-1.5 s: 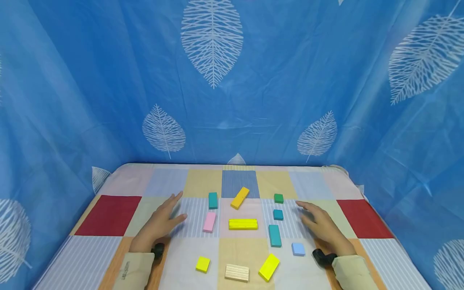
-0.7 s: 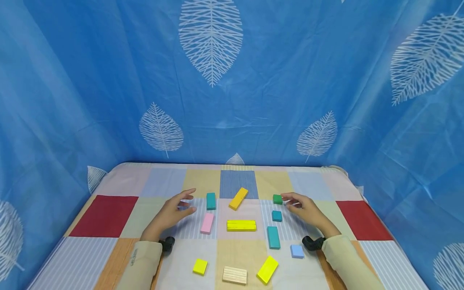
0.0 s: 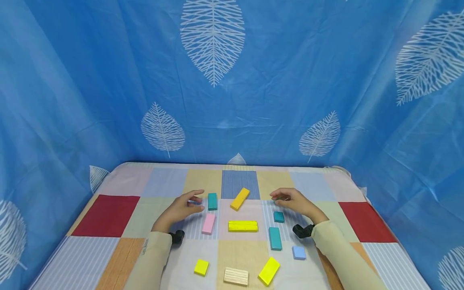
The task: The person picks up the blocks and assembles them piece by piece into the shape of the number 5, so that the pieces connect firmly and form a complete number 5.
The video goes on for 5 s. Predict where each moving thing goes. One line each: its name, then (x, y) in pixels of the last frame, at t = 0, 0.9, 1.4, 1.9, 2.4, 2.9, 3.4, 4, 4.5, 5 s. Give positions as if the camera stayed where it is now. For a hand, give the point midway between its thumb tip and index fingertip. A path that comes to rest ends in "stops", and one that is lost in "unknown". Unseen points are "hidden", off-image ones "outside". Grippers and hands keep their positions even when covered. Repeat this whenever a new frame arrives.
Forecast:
right hand: (274, 200) (262, 196) (254, 191) (249, 191) (245, 195) (245, 196) (246, 196) (248, 197) (251, 197) (252, 197)

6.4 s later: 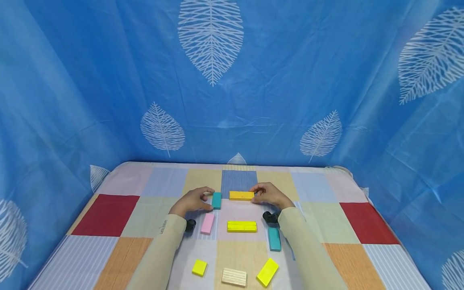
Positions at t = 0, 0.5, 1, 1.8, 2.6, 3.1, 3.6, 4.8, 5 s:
left hand: (214, 201) (218, 200) (221, 200) stops
right hand: (252, 198) (252, 198) (252, 197) (252, 197) (263, 185) (281, 186) (290, 195) (282, 200) (279, 199)

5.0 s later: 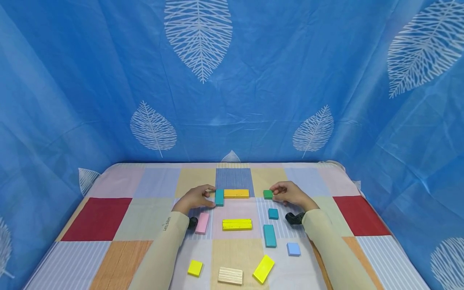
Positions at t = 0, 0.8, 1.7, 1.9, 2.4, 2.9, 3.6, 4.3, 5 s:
small green square block: (268, 194) (259, 193) (253, 193) stops
left hand: (216, 198) (216, 198) (216, 198) (216, 198) (216, 198) (213, 196) (201, 201) (200, 224) (198, 226)
right hand: (273, 196) (265, 194) (258, 194) (258, 194) (257, 194) (258, 188) (265, 189) (262, 200) (252, 225)

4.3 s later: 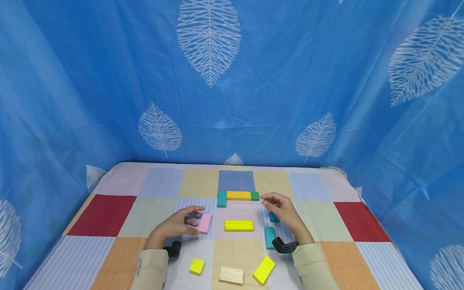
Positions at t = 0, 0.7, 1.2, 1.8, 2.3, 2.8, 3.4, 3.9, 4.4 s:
pink rectangular block: (204, 223) (205, 223) (205, 222) (206, 222) (210, 220) (215, 218) (220, 216) stops
left hand: (203, 224) (201, 225) (202, 224) (203, 224) (207, 223) (213, 220) (217, 217) stops
right hand: (264, 202) (254, 226) (253, 227) (255, 225) stops

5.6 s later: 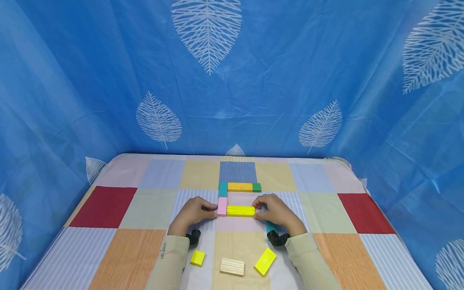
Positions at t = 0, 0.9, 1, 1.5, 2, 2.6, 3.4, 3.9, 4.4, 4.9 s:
left hand: (218, 213) (217, 208) (217, 208) (218, 209) (219, 208) (219, 209) (218, 209) (215, 208) (210, 223) (203, 250)
right hand: (255, 214) (255, 212) (255, 211) (254, 210) (255, 210) (255, 210) (254, 210) (265, 206) (280, 205) (278, 209)

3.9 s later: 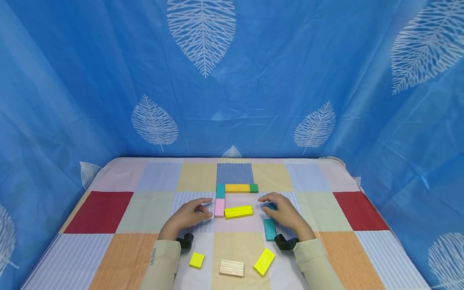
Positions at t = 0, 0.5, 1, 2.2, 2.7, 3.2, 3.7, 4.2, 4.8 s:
small teal square block: (272, 207) (272, 207) (271, 209) (263, 208) (259, 210) stops
left hand: (213, 209) (208, 224) (201, 251) (194, 262) stops
right hand: (262, 206) (276, 205) (275, 209) (269, 210) (264, 211) stops

